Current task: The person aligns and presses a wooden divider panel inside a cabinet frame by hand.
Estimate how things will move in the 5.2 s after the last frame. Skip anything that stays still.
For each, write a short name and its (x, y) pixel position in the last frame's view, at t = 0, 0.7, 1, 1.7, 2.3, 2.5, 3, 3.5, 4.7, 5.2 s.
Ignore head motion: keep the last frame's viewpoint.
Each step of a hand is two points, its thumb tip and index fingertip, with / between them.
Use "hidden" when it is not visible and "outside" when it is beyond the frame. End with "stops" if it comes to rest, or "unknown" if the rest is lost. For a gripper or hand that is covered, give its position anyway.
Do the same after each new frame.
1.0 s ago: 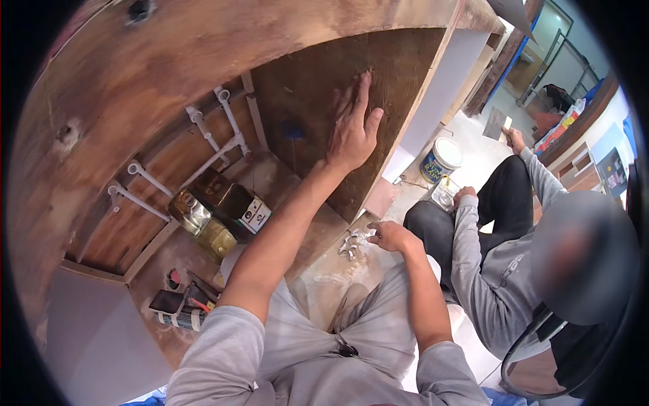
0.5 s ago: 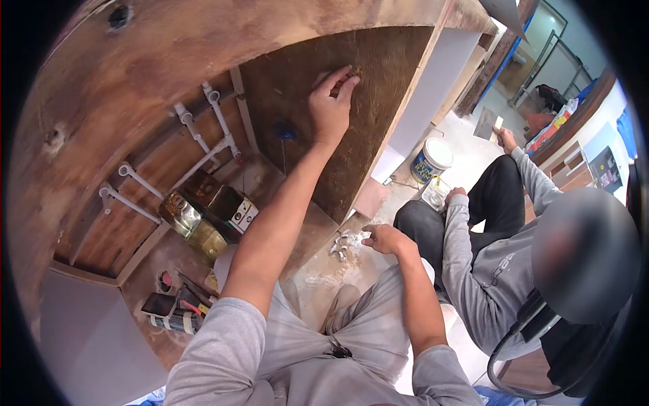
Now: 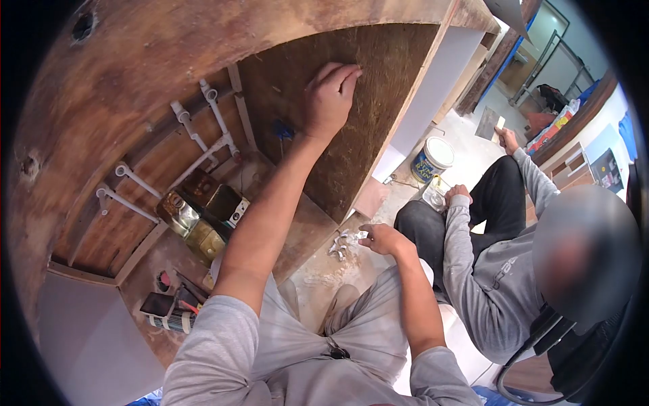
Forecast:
left hand: (357, 73)/(356, 67) (350, 71)/(344, 67) (332, 58)/(337, 61) (342, 210)/(351, 207) (356, 211)/(341, 186) (345, 156)/(324, 153) (342, 156)/(320, 154) (342, 129)/(315, 115) (392, 92)/(360, 62) (395, 111)/(386, 77)
right hand: (360, 242)/(362, 229) (360, 242)/(363, 230) (360, 243)/(363, 228) (359, 244)/(363, 234) (365, 247)/(367, 233) (362, 246)/(364, 232) (366, 247)/(367, 234) (363, 248)/(365, 233) (364, 243)/(362, 231) (408, 90)/(423, 77)

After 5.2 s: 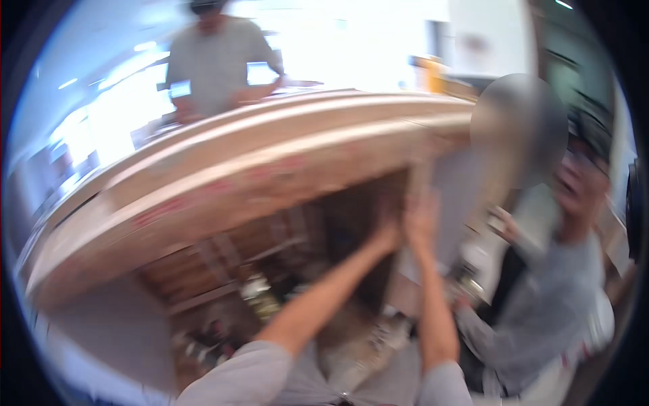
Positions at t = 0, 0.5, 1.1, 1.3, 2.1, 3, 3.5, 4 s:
left hand: (408, 216)/(403, 195) (390, 216)/(381, 194) (395, 213)/(386, 190) (379, 201)/(367, 182) (392, 192)/(381, 170) (384, 265)/(385, 260) (383, 329)/(391, 320) (366, 286)/(368, 274)
right hand: (410, 202)/(421, 191) (404, 180)/(415, 180) (408, 182)/(415, 181) (406, 183)/(413, 183) (403, 182)/(411, 182) (394, 215)/(415, 202) (352, 300)/(361, 296) (378, 272)/(371, 266)

